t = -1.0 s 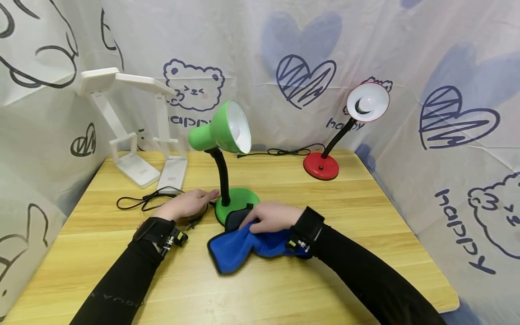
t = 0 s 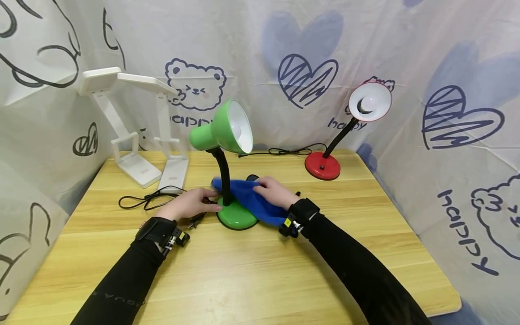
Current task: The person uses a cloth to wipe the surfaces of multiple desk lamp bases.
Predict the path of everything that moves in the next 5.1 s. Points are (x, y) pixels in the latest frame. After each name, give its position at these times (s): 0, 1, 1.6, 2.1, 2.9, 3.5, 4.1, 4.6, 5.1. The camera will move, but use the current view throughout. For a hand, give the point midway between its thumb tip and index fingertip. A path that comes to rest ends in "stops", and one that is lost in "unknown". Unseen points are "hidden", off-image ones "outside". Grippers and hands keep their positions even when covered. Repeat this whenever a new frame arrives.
blue cloth: (253, 200) (236, 198) (254, 214) (246, 202) (244, 192) (248, 202) (280, 194) (306, 188) (313, 198)
right hand: (251, 186) (230, 188) (256, 206) (242, 189) (243, 200) (244, 213) unknown

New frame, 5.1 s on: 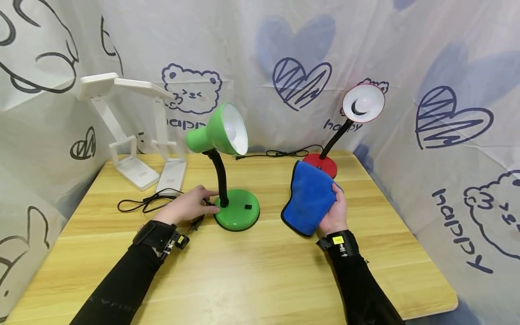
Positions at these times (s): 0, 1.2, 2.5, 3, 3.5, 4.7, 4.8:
blue cloth: (309, 199) hidden (348, 197) (348, 196) (346, 196) (336, 199) (335, 199)
green desk lamp: (220, 167) (222, 167) (280, 147) (281, 135) (280, 128) stops
left hand: (218, 201) (233, 226) (270, 193) (272, 179) (272, 174) (192, 143) (178, 140)

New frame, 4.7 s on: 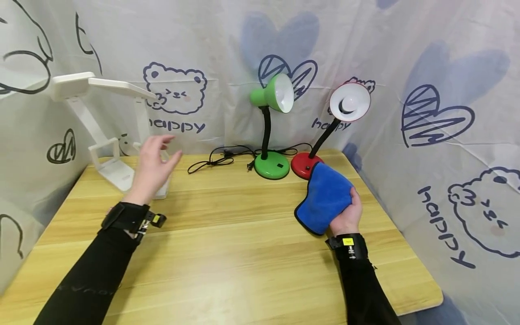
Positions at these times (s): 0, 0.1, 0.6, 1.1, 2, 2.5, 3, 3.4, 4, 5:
blue cloth: (324, 199) (323, 199) (321, 200) (320, 200) (320, 201) (320, 200) (315, 199) (287, 198) (253, 215) (245, 199)
white folding desk lamp: (144, 130) (144, 130) (144, 133) (151, 136) (202, 160) (236, 166) stops
left hand: (175, 144) (160, 141) (141, 138) (152, 147) (199, 171) (233, 178) (237, 176) stops
right hand: (345, 184) (345, 185) (343, 185) (343, 185) (342, 185) (342, 185) (333, 181) (288, 194) (243, 240) (237, 218)

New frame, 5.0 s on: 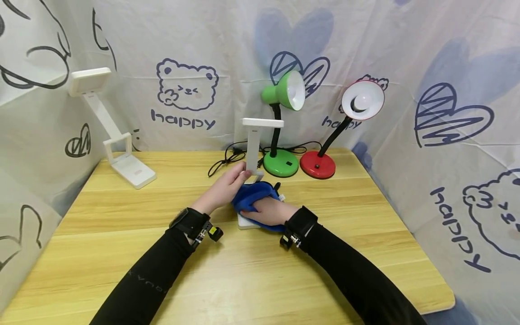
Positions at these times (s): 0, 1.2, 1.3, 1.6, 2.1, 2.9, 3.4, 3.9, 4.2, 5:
blue cloth: (255, 196) (253, 195) (252, 193) (252, 194) (255, 216) (253, 193) (254, 202) (253, 216) (250, 200) (251, 208)
right hand: (247, 214) (251, 218) (251, 215) (251, 217) (261, 239) (253, 213) (255, 222) (260, 233) (252, 219) (255, 227)

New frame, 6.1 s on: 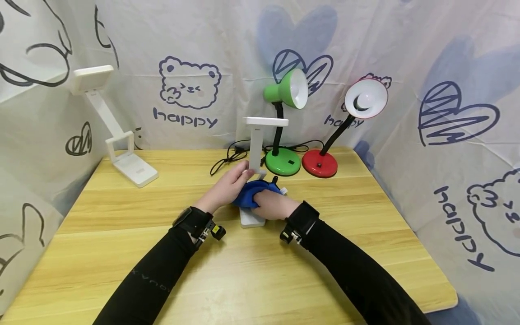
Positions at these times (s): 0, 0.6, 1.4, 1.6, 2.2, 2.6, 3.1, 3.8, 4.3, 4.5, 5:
blue cloth: (254, 190) (255, 214) (254, 190) (254, 191) (261, 213) (294, 202) (288, 198) (272, 202) (277, 211) (278, 220) (277, 212)
right hand: (252, 209) (261, 233) (253, 208) (254, 210) (276, 227) (299, 195) (295, 186) (262, 189) (267, 199) (269, 212) (267, 202)

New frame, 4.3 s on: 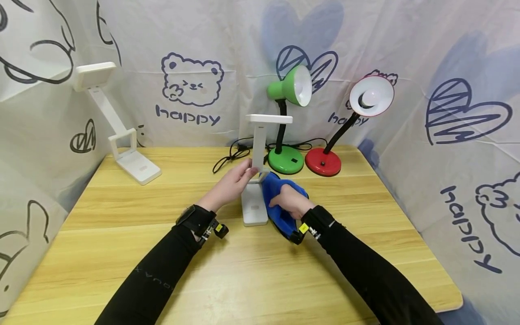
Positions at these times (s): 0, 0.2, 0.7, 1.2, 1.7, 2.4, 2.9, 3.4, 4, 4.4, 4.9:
blue cloth: (279, 209) (281, 219) (280, 211) (278, 203) (283, 228) (277, 205) (283, 228) (274, 199) (269, 185) (269, 184) (273, 182)
right hand: (270, 198) (271, 211) (270, 200) (268, 194) (272, 219) (270, 195) (277, 218) (267, 177) (247, 165) (250, 163) (256, 158)

